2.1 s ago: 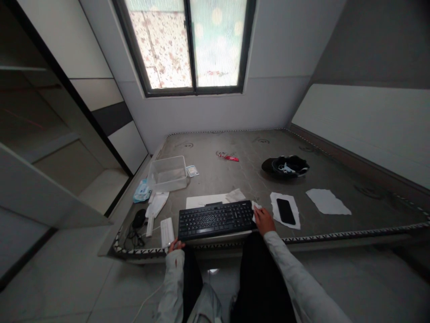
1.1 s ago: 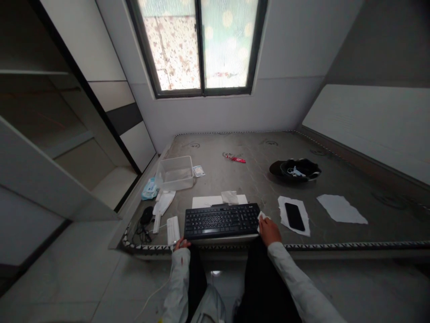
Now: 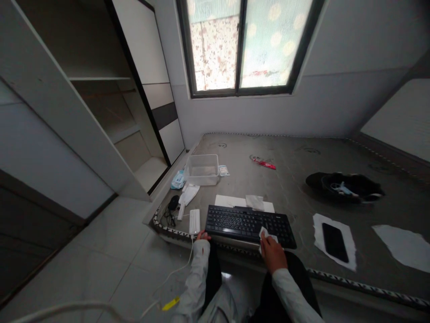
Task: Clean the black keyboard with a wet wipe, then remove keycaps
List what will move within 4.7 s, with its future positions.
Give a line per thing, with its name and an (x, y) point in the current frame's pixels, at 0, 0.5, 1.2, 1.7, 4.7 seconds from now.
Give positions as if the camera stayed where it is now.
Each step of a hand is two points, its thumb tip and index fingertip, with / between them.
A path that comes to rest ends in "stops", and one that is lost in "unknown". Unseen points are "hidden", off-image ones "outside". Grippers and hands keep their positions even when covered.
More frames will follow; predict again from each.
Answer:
white wet wipe: (265, 235) (247, 238) (219, 221) (246, 223) (303, 262)
right hand: (264, 244)/(259, 234) (249, 248)/(242, 237) (220, 230)/(216, 221) (250, 234)/(243, 223) (296, 242)/(295, 245)

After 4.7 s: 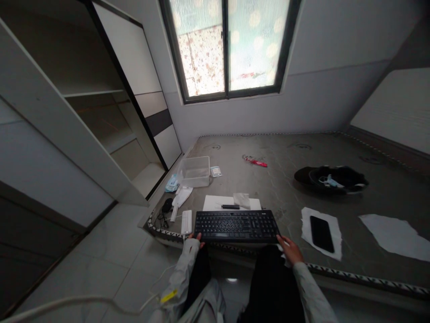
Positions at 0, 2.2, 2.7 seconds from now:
white wet wipe: (284, 254) (236, 278) (241, 283)
left hand: (200, 233)/(198, 233) (237, 278)/(238, 269) (241, 284)/(236, 287)
right hand: (277, 234)/(278, 239) (244, 275)/(241, 270) (244, 280)/(245, 277)

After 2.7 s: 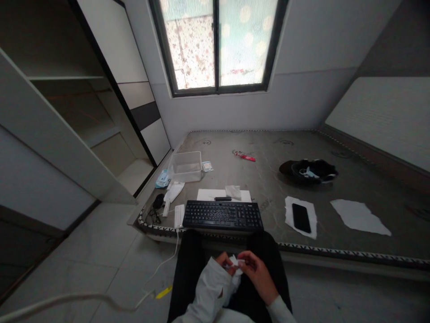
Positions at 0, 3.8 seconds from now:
white wet wipe: (236, 265) (239, 273)

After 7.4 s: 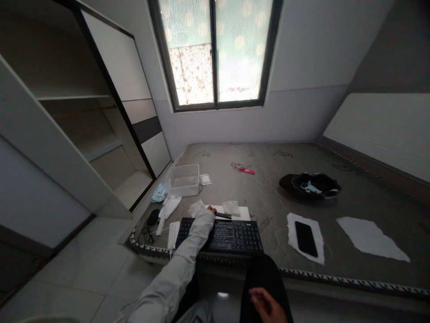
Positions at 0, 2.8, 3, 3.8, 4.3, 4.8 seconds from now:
slim black prying tool: (222, 215) (266, 243) (264, 232) (253, 206) stops
left hand: (215, 215)/(216, 214) (248, 263)/(242, 265) (244, 253)/(242, 255) (238, 229)/(237, 224) (239, 228)/(238, 224) (236, 225)/(238, 224)

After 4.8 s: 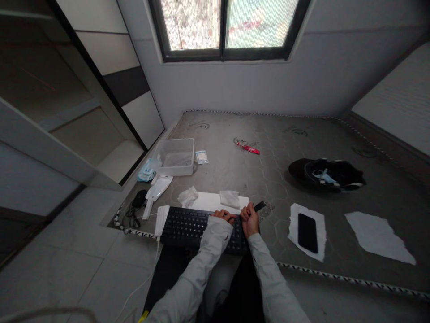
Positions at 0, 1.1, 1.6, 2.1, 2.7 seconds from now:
slim black prying tool: (257, 208) (255, 208) (249, 219) (247, 221) (244, 224)
right hand: (251, 201)/(249, 213) (250, 201)/(247, 214) (240, 211)/(242, 222) unknown

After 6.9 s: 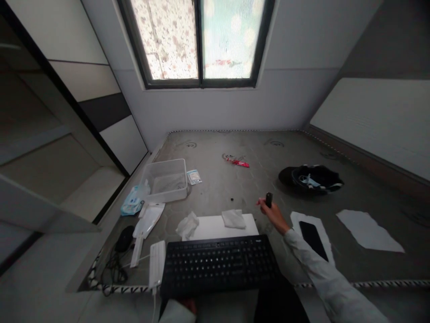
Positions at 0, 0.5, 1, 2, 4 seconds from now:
slim black prying tool: (269, 200) (284, 244) (271, 236) (270, 235) (280, 250)
right hand: (259, 200)/(258, 206) (272, 237)/(273, 251) (260, 232)/(262, 242) (259, 229)/(260, 241) (269, 239)/(266, 251)

